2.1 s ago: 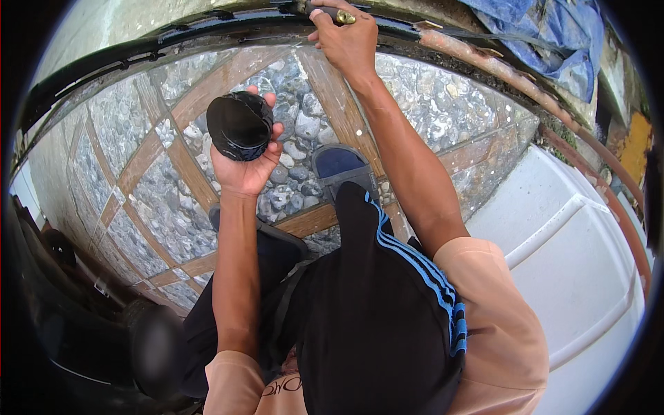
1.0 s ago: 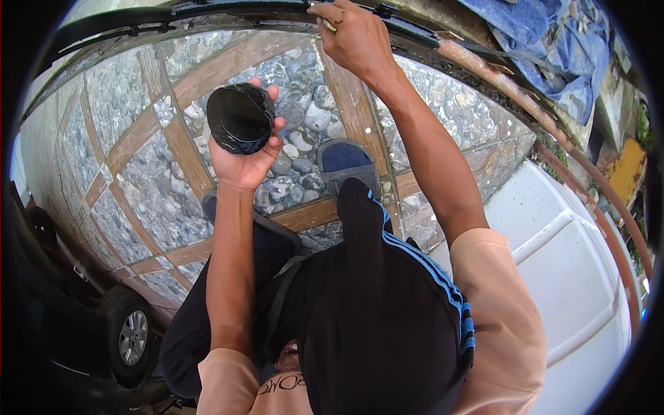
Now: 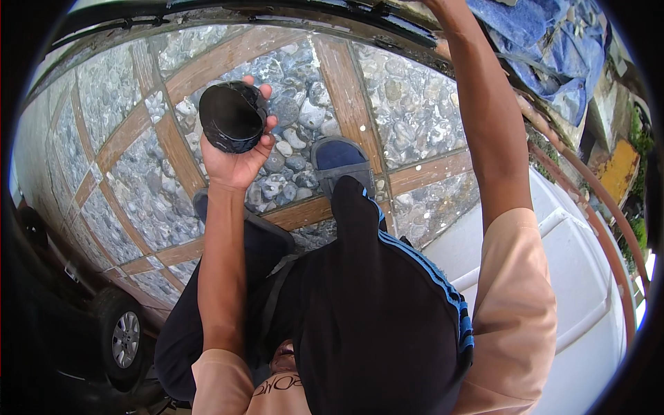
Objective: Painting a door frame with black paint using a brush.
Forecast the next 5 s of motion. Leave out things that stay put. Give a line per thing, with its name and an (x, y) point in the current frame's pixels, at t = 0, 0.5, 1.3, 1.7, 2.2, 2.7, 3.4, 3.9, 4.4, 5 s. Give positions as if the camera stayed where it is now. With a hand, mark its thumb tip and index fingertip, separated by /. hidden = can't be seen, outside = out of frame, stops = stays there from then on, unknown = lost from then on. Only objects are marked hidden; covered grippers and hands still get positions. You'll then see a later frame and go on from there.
small black paint cup: (233, 116) (235, 113) (252, 107) (277, 93) (261, 105) (239, 114) (257, 102) (286, 90) (287, 77) (216, 117)
paintbrush with black bristles: hidden hidden (499, 55) (432, 65) (411, 68) (388, 60) (458, 81) (465, 87) (503, 61) outside
left hand: (213, 104)/(249, 78) (216, 101)/(252, 75) (233, 92)/(273, 70) (258, 73)/(303, 55) (242, 86)/(282, 66) (221, 99)/(258, 75) (240, 85)/(279, 65) (267, 70)/(312, 55) (246, 69)/(298, 39) (186, 121)/(211, 84)
right hand: outside outside (500, 55)/(497, 43) (435, 71)/(433, 61) (407, 75)/(405, 62) (390, 71)/(389, 61) (450, 78)/(450, 70) (473, 95)/(473, 85) (529, 84)/(516, 57) outside

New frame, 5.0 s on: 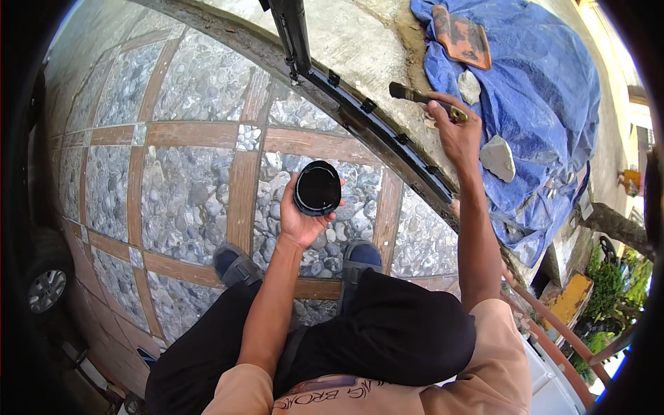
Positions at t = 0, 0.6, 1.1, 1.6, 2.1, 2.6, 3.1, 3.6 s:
small black paint cup: (317, 189) (301, 165) (295, 152) (249, 123) (74, 172) hidden hidden hidden
paintbrush with black bristles: (427, 101) (366, 88) (381, 83) (288, 67) hidden hidden hidden hidden
left hand: (293, 176)/(326, 164) (281, 152)/(313, 143) (275, 138)/(309, 134) (224, 101)/(265, 112) (70, 158)/(82, 135) unknown
right hand: (433, 105)/(429, 100) (359, 88)/(355, 85) (398, 77)/(391, 75) (312, 81)/(316, 54) unknown

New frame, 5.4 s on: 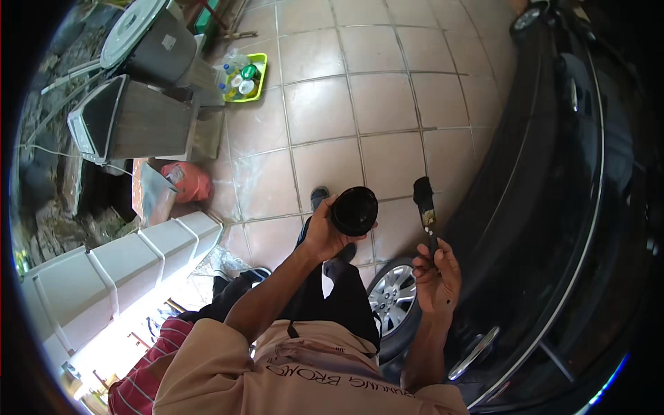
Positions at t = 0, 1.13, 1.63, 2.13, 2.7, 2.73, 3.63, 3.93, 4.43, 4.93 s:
small black paint cup: (354, 212) (289, 19) (294, 45) stops
paintbrush with black bristles: (428, 221) (302, 1) (297, 30) (297, 39) (304, 32) stops
left hand: (335, 192)/(366, 194) (277, 28)/(290, 22) (287, 52)/(295, 47) (288, 60)/(294, 61) (281, 65)/(292, 68) (281, 65)/(293, 67) (254, 79)/(238, 75) (254, 82)/(240, 76) (253, 81)/(241, 75) (243, 78)/(228, 77)
right hand: (441, 249)/(435, 235) (299, 10)/(297, 13) (298, 37)/(296, 40) (297, 45)/(296, 47) (303, 39)/(302, 40) (304, 38)/(303, 39) (309, 28)/(308, 30) (309, 29)/(309, 31) unknown

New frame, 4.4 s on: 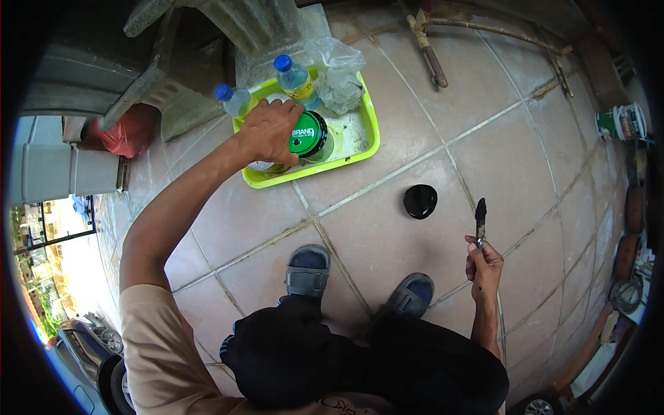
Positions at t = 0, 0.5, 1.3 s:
green paint can lid: (302, 134) (273, 111) (252, 152)
left hand: (289, 155)/(300, 111) (270, 135)/(264, 88) (264, 173)/(232, 140)

